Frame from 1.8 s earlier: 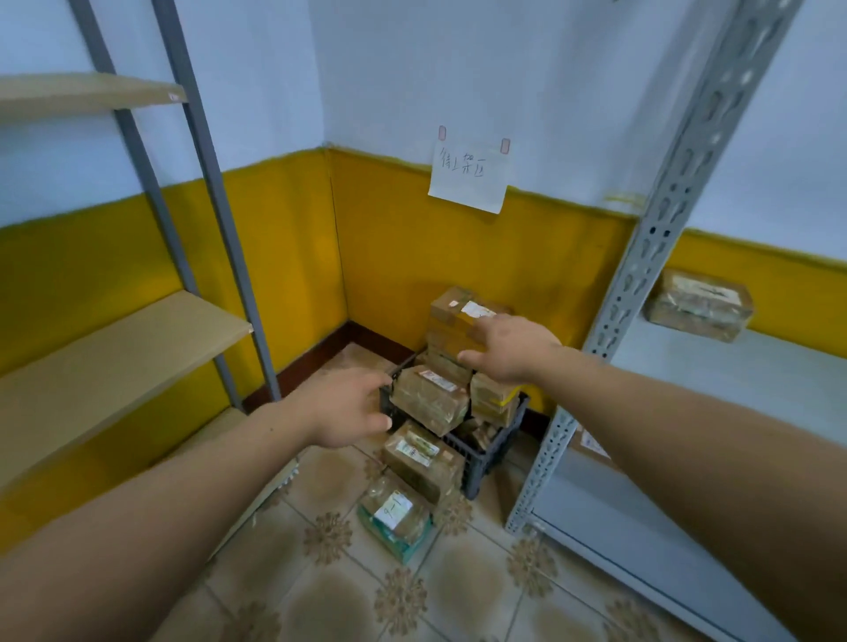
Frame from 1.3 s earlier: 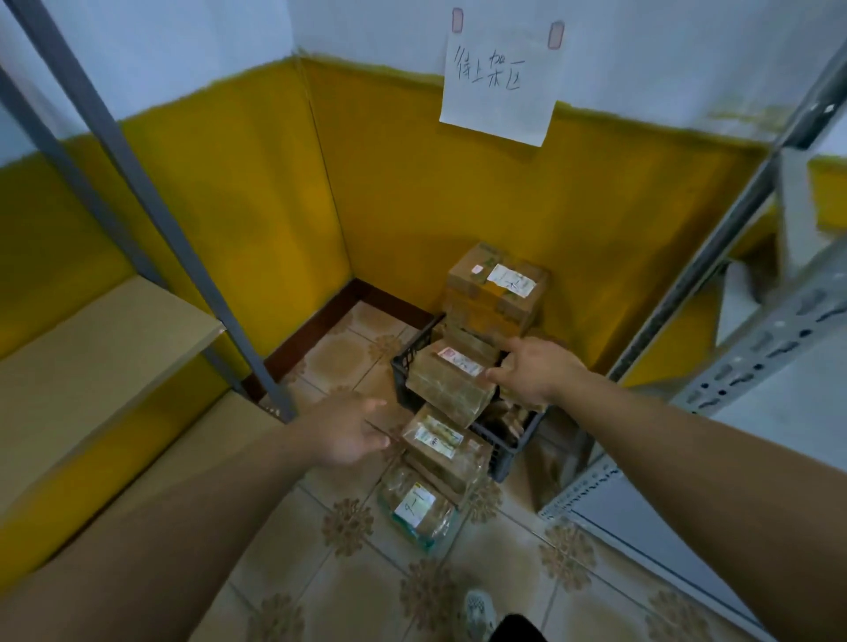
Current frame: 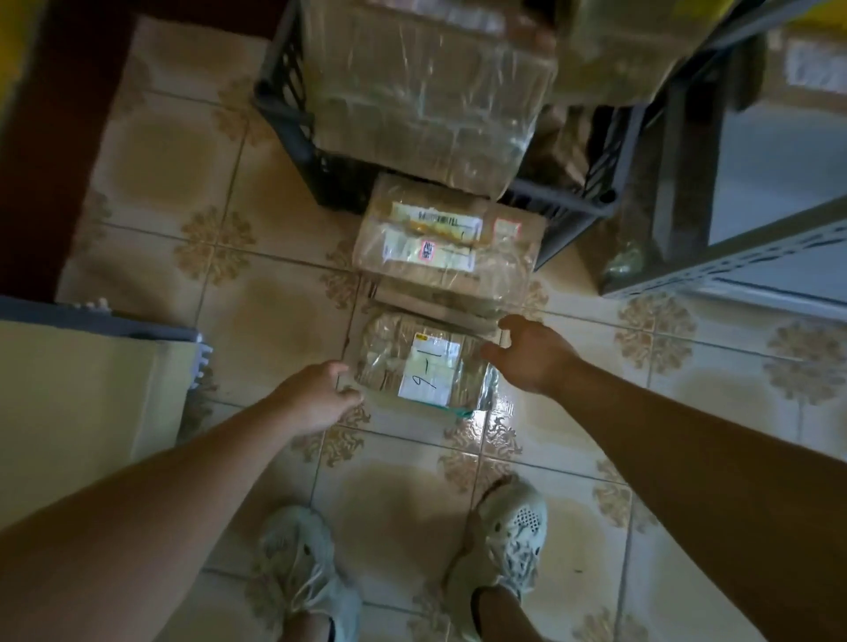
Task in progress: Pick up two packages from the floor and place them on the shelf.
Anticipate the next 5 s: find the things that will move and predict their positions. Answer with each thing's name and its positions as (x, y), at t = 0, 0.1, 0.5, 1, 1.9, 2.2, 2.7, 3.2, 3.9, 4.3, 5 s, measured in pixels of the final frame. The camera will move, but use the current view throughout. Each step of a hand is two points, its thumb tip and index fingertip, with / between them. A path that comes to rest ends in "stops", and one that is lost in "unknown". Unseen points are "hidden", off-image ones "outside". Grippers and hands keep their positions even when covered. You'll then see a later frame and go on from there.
small brown taped package labeled 1-6: (423, 364) (423, 364) (423, 368) (401, 365) (327, 375) (332, 378) (331, 402) (348, 389) (337, 383) (264, 339) hidden
teal box with airplane print: (458, 412) (458, 412) (458, 412) (458, 412) (422, 362) (424, 362) (425, 385) (426, 395) (426, 367) (420, 302) hidden
left hand: (363, 392)/(347, 362) (372, 382)/(353, 361) (391, 366)/(377, 363) (372, 366)/(351, 303) (321, 392)/(298, 357) (329, 392)/(305, 360) (331, 420)/(306, 386) (346, 402)/(318, 373) (329, 404)/(298, 362) (237, 380)/(199, 318) unknown
right hand: (482, 342)/(502, 316) (457, 351)/(483, 336) (465, 357)/(487, 338) (432, 331)/(445, 299) (433, 364)/(463, 337) (441, 386)/(472, 334) (440, 406)/(472, 382) (430, 384)/(465, 376) (409, 357)/(464, 332) (401, 340)/(438, 260) unknown

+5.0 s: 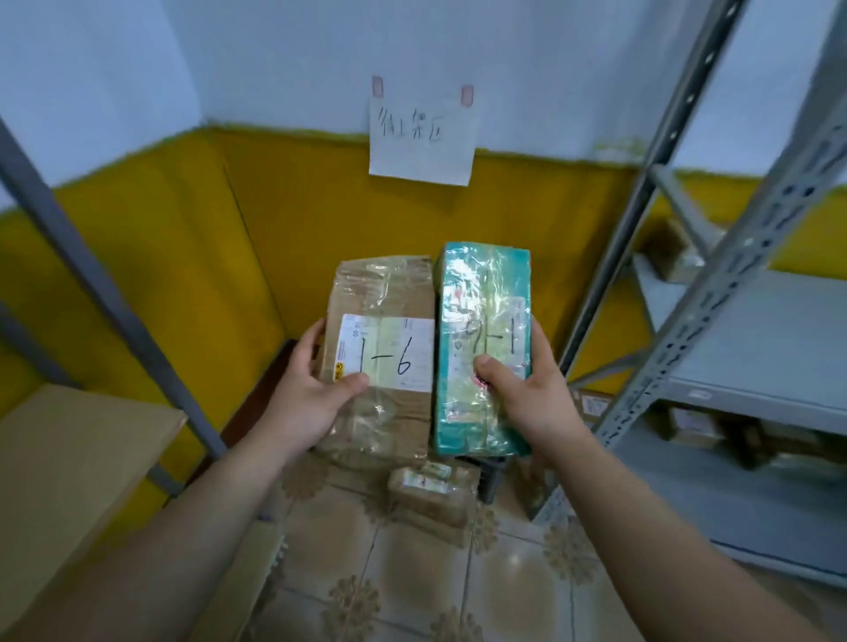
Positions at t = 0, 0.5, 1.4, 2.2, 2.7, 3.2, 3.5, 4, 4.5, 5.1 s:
small brown taped package labeled 1-6: (380, 360) (435, 424) outside outside (835, 532) (666, 493) (642, 486) (653, 488) (636, 475) (615, 476)
teal box with airplane print: (484, 349) (734, 534) hidden outside outside (747, 503) (725, 501) (724, 502) (723, 499) (718, 492)
left hand: (367, 376)/(324, 320) (409, 443)/(350, 302) outside outside (845, 532)/(810, 494) (671, 498)/(652, 474) (644, 487)/(628, 463) (677, 509)/(639, 466) (656, 497)/(639, 456) (645, 475)/(625, 451)
right hand: (471, 353)/(512, 308) (677, 505)/outside unknown

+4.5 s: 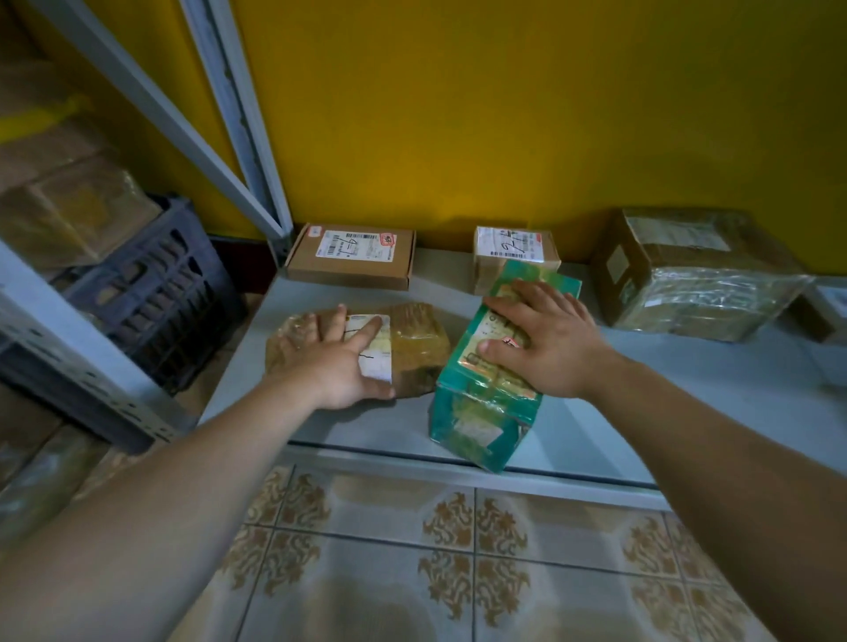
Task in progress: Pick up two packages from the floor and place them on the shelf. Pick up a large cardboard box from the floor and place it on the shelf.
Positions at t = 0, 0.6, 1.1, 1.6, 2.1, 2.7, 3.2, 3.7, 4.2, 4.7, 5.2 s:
small brown taped package labeled 1-6: (360, 351) (313, 358) (310, 358) (308, 356) (310, 357) (310, 356) (320, 365) stops
teal box with airplane print: (503, 364) (505, 352) (521, 346) (521, 350) (517, 356) (518, 357) (504, 373) stops
left hand: (397, 392)/(378, 314) (373, 347)/(351, 308) (370, 355)/(346, 310) (367, 356)/(344, 310) (368, 353)/(344, 307) (367, 354)/(346, 307) (361, 350)/(345, 281) unknown
right hand: (476, 341)/(482, 295) (464, 311)/(499, 276) (474, 324)/(510, 271) (465, 341)/(510, 282) (473, 334)/(510, 286) (475, 343)/(499, 288) (519, 299)/(555, 260) unknown

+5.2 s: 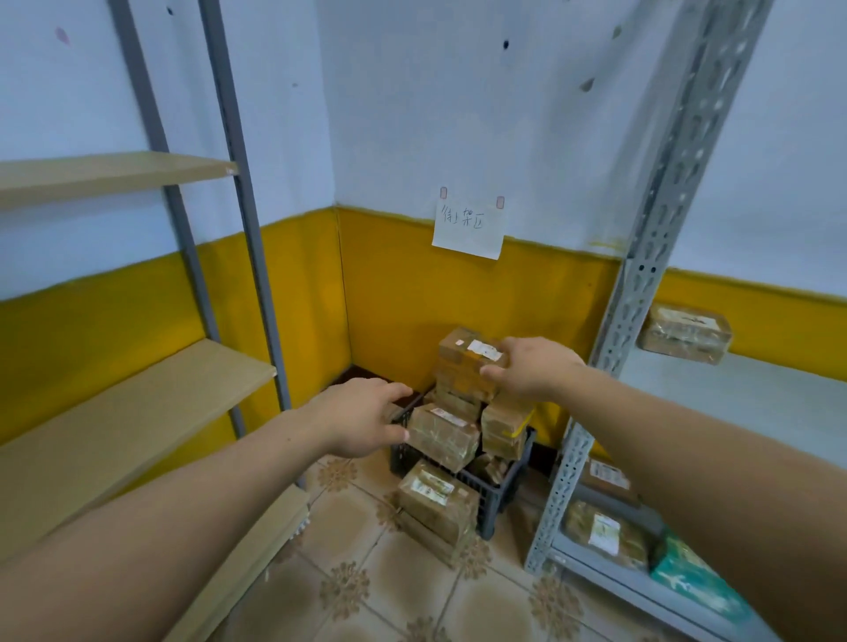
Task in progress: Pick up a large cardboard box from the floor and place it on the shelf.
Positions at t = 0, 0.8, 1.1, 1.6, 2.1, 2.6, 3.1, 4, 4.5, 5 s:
large cardboard box with green print: (471, 363) (471, 363) (471, 363) (471, 363) (475, 360) (470, 330) (458, 267) (444, 261) (472, 301) outside
left hand: (414, 429)/(414, 378) (420, 362)/(421, 351) (417, 336)/(419, 327) (438, 330)/(435, 328) (458, 347)/(452, 338) (450, 320)/(444, 309) (429, 262)/(428, 244) (398, 265)/(394, 230) (408, 300)/(406, 250) outside/(782, 401)
right hand: (478, 362)/(497, 343) (482, 338)/(498, 337) (476, 320)/(492, 325) (486, 324)/(494, 335) (492, 350)/(508, 348) (490, 322)/(511, 318) (485, 263)/(511, 254) (482, 254)/(532, 227) (527, 298)/(601, 260) outside

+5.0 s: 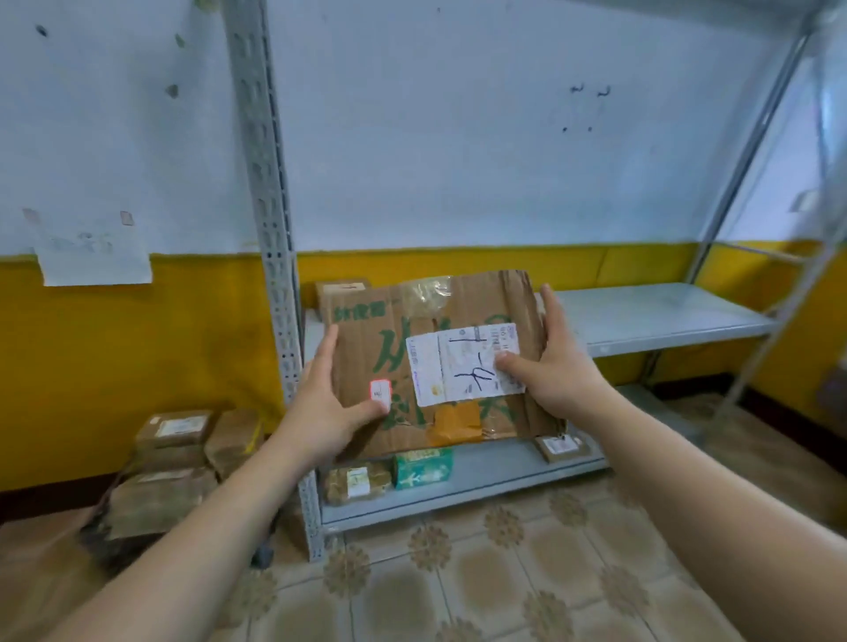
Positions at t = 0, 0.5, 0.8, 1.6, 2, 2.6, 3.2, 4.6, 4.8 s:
large cardboard box with green print: (437, 364) (565, 383) (565, 359) (660, 323) (641, 310) (502, 305) (448, 306) (446, 294) (437, 287)
left hand: (391, 400)/(336, 318) (519, 352)/(474, 299) (526, 346)/(504, 317) (616, 325)/(599, 305) (611, 321)/(598, 294) (479, 309)/(469, 292) (429, 298)/(419, 290) (382, 352)/(360, 345) (383, 352)/(360, 345)
right hand: (494, 353)/(541, 282) (627, 394)/(653, 325) (633, 357)/(643, 325) (722, 298)/(735, 292) (672, 281)/(693, 257) (517, 289)/(530, 272) (461, 288)/(466, 279) (427, 295)/(434, 285) (416, 286)/(425, 279)

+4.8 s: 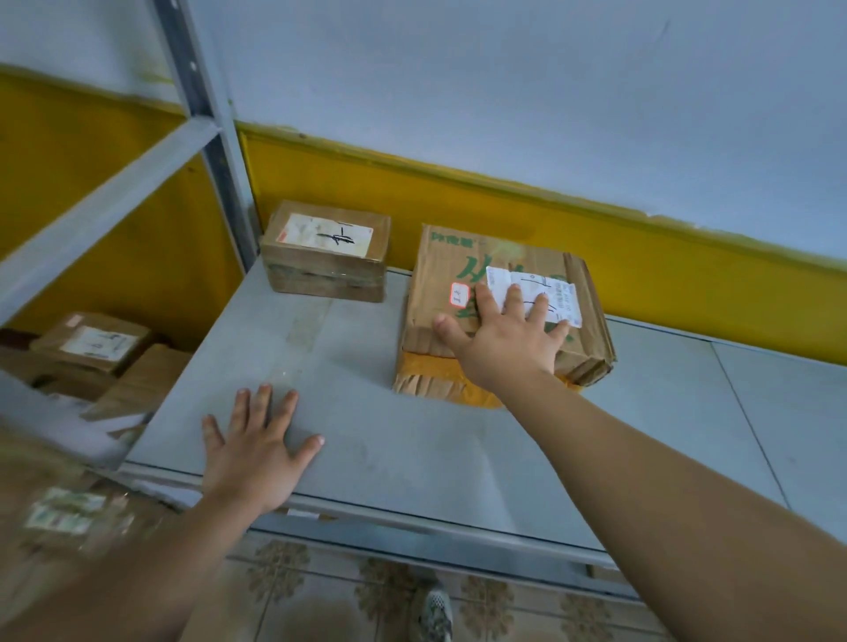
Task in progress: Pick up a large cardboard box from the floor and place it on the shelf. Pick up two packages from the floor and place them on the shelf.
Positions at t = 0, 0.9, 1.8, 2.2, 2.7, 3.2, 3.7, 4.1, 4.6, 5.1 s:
large cardboard box with green print: (500, 315) (492, 278) (476, 253) (476, 253) (476, 253) (476, 253) (476, 253) (476, 253) (476, 253) hidden
left hand: (319, 429)/(291, 383) (317, 429)/(290, 382) (298, 394)/(283, 348) (273, 446)/(264, 354) outside outside outside outside outside (65, 401)/(77, 386)
right hand: (439, 314)/(480, 283) (439, 266)/(477, 244) (473, 307)/(516, 277) (454, 344)/(498, 284) (80, 640)/(174, 449) outside outside outside outside/(50, 379) (125, 367)/(187, 351)

